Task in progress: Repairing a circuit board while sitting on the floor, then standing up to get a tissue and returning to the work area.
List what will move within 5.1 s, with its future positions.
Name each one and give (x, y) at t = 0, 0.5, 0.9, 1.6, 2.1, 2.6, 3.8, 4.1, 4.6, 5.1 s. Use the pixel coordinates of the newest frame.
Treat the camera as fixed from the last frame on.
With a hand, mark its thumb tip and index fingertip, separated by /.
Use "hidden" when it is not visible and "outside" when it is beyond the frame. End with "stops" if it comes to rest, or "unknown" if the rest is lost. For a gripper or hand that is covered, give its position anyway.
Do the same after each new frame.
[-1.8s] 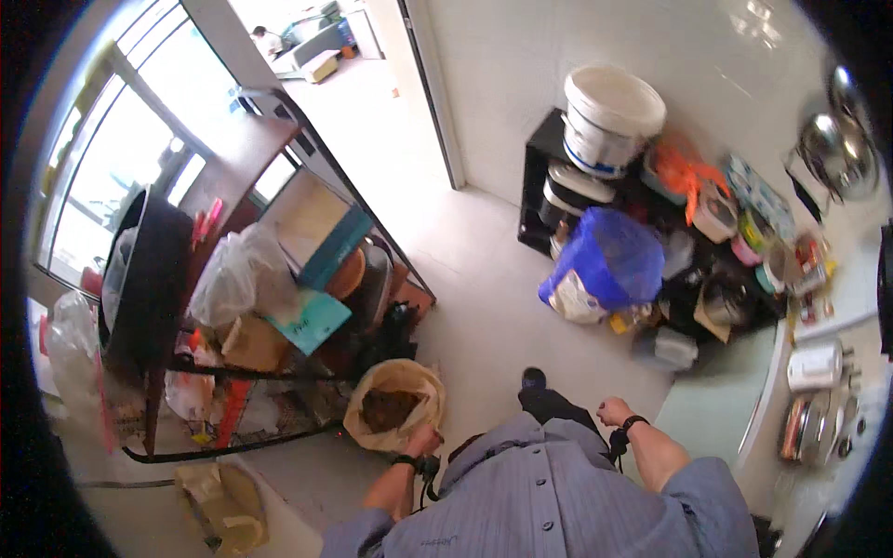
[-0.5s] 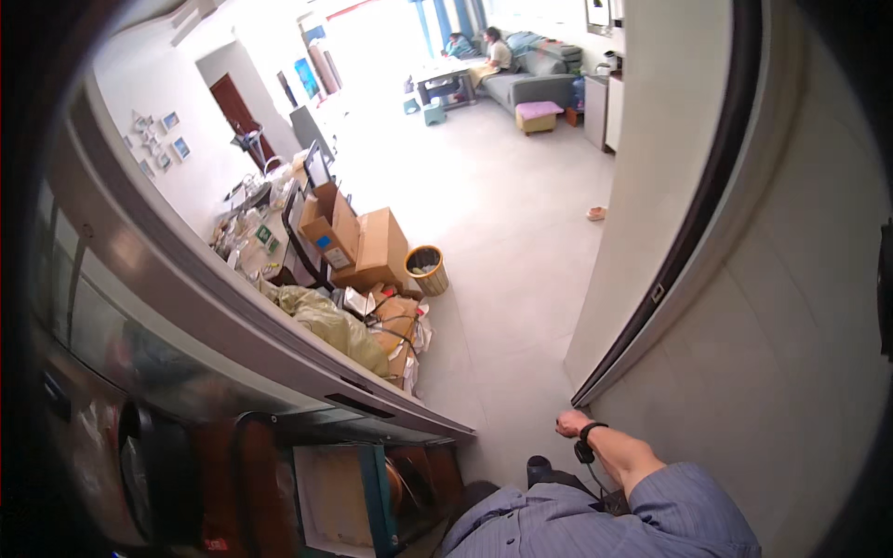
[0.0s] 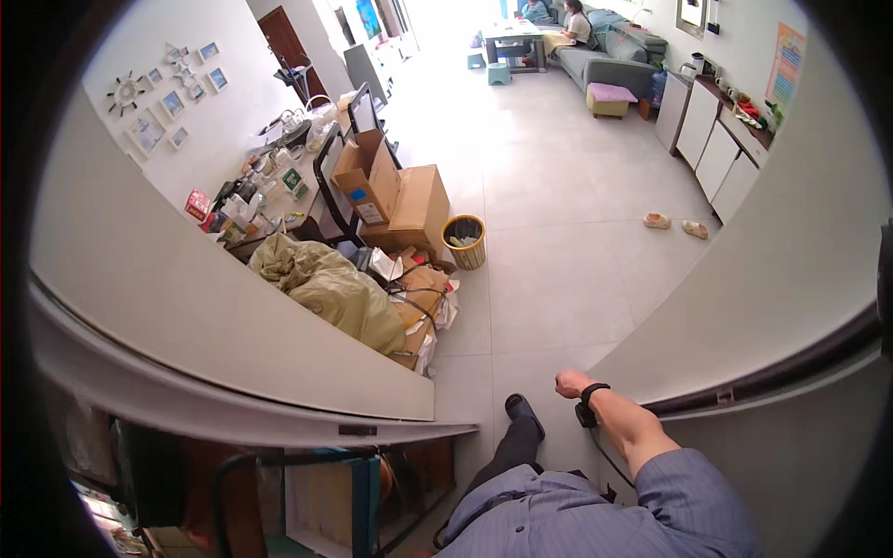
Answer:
left hand: (455, 556)/(449, 551) (458, 512)/(450, 508) (468, 494)/(458, 492) (507, 361)/(499, 370) (490, 269)/(490, 275) (449, 182)/(452, 184) (421, 139)/(425, 138) (427, 129)/(430, 129) (431, 121)/(433, 122) (436, 121)/(436, 121)
right hand: (559, 387)/(561, 388) (545, 333)/(547, 337) (515, 315)/(518, 318) (536, 212)/(540, 216) (566, 168)/(569, 172) (548, 137)/(555, 140) (360, 90)/(364, 93) (345, 95)/(346, 96) (334, 78)/(336, 80) (340, 92)/(339, 92)

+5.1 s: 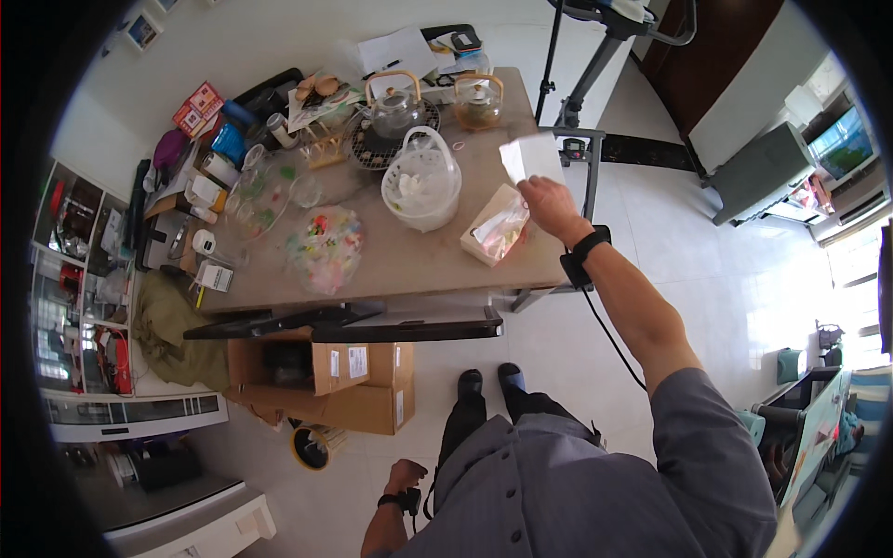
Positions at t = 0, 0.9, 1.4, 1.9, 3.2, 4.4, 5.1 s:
soft pack of tissues: (495, 226) (488, 227) (493, 224) (464, 276) hidden hidden hidden
white paper tissues: (530, 158) (481, 202) (487, 173) (380, 435) (282, 537) (212, 533) (170, 493)
left hand: (419, 474)/(428, 472) (426, 465)/(434, 464) (437, 469)/(443, 468) (410, 453)/(407, 447) (275, 542)/(276, 538) (205, 531)/(208, 528) (173, 493)/(174, 490)
right hand: (530, 194)/(528, 192) (497, 201)/(496, 196) (508, 157)/(513, 151) (390, 462)/(386, 456) (286, 536)/(291, 533) (205, 532)/(209, 534) (164, 492)/(161, 488)

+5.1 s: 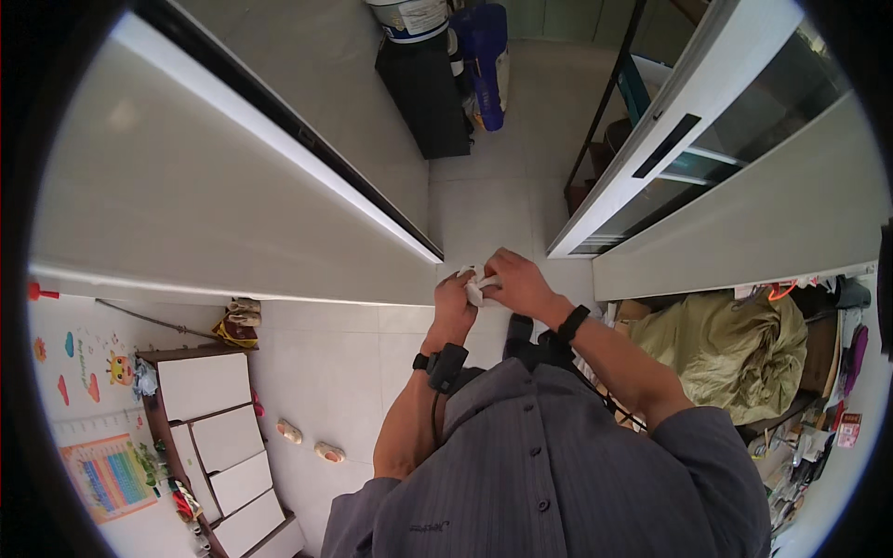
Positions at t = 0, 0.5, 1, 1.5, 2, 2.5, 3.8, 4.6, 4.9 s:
white paper tissues: (476, 287) (489, 238) (454, 186) (451, 157) hidden hidden (493, 10) outside outside
left hand: (467, 273)/(473, 269) (492, 222)/(499, 213) (460, 169)/(466, 167) (451, 158)/(455, 159) (436, 140)/(424, 135) (428, 117)/(422, 103) (491, 5)/(494, 9) outside outside
right hand: (486, 291)/(492, 274) (492, 250)/(480, 210) (456, 187)/(446, 163) (445, 150)/(446, 161) (409, 120)/(401, 120) (431, 116)/(417, 117) (498, 9)/(499, 4) outside outside

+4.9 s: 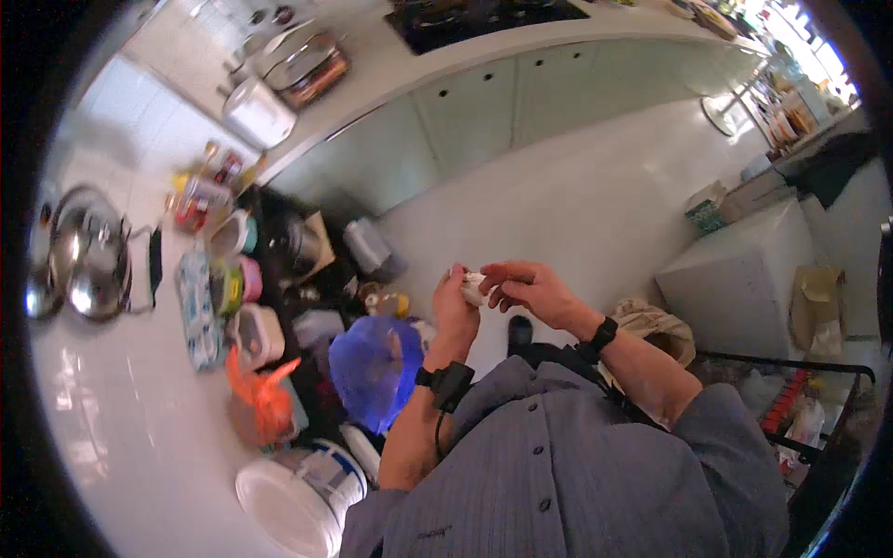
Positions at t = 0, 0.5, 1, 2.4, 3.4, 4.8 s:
white paper tissues: (473, 289) (571, 166) (619, 106) hidden hidden hidden
left hand: (456, 265)/(467, 269) (556, 149)/(570, 154) (616, 104)/(623, 103) (639, 91)/(634, 93) (678, 80)/(672, 81) (732, 80)/(729, 80)
right hand: (503, 286)/(485, 275) (573, 171)/(584, 160) (623, 106)/(630, 106) (718, 186)/(718, 191) (758, 135)/(757, 140) (788, 135)/(787, 138)

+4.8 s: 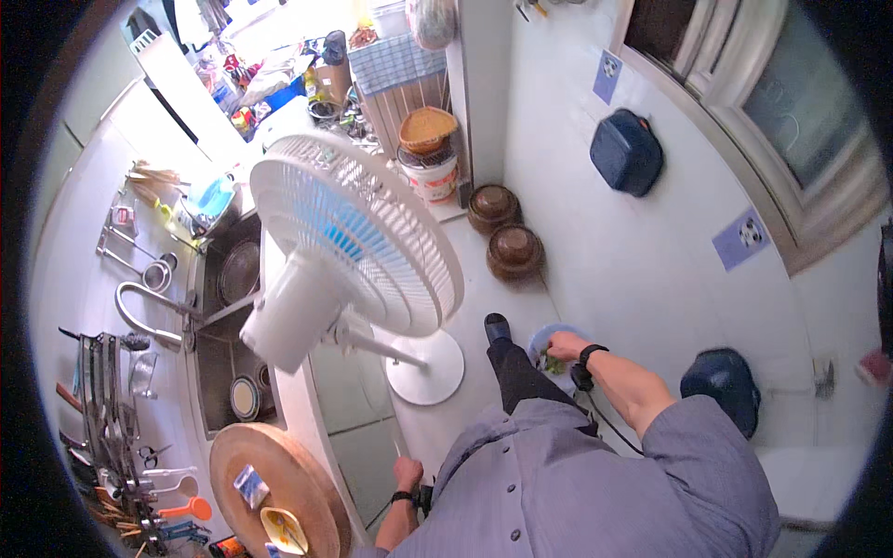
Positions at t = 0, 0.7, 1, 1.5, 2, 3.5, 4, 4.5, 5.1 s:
left hand: (414, 459)/(414, 463) (463, 418)/(455, 419) (474, 420)/(465, 422) (501, 395)/(499, 402) (487, 292)/(490, 303) (341, 216)/(345, 222) (322, 165)/(325, 169) (307, 158)/(311, 164) (302, 162)/(304, 168)
right hand: (553, 351)/(554, 350) (471, 233)/(470, 237) (460, 220)/(460, 224) (427, 201)/(429, 203) (419, 167)/(422, 169) (365, 136)/(369, 138) (356, 123)/(359, 125) (359, 102)/(362, 103) (339, 62)/(336, 60)

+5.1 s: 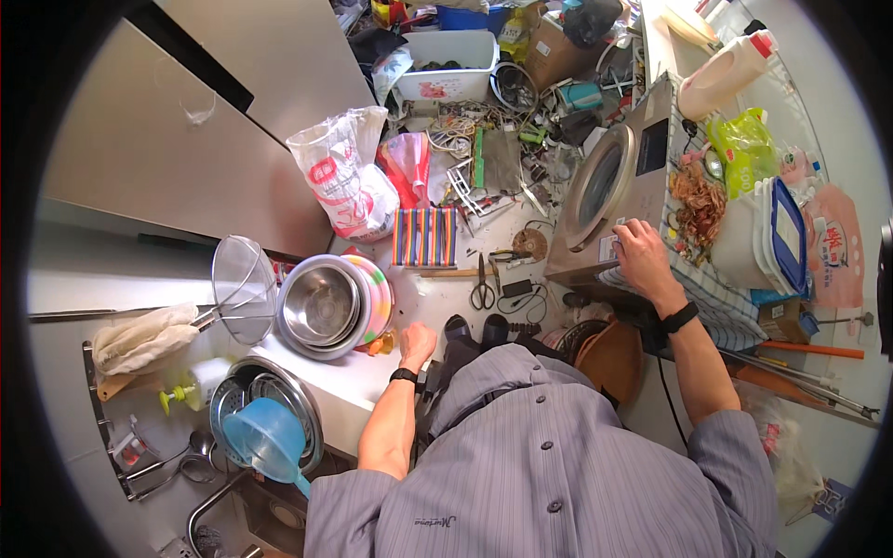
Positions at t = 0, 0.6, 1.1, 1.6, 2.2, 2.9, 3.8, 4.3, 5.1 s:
left hand: (426, 330)/(425, 331) (435, 325)/(432, 329) (448, 324)/(443, 327) (446, 309)/(441, 313) (456, 265)/(448, 268) (488, 188)/(480, 191) (459, 162)/(444, 163) (455, 171)/(440, 168) (484, 127)/(470, 127)

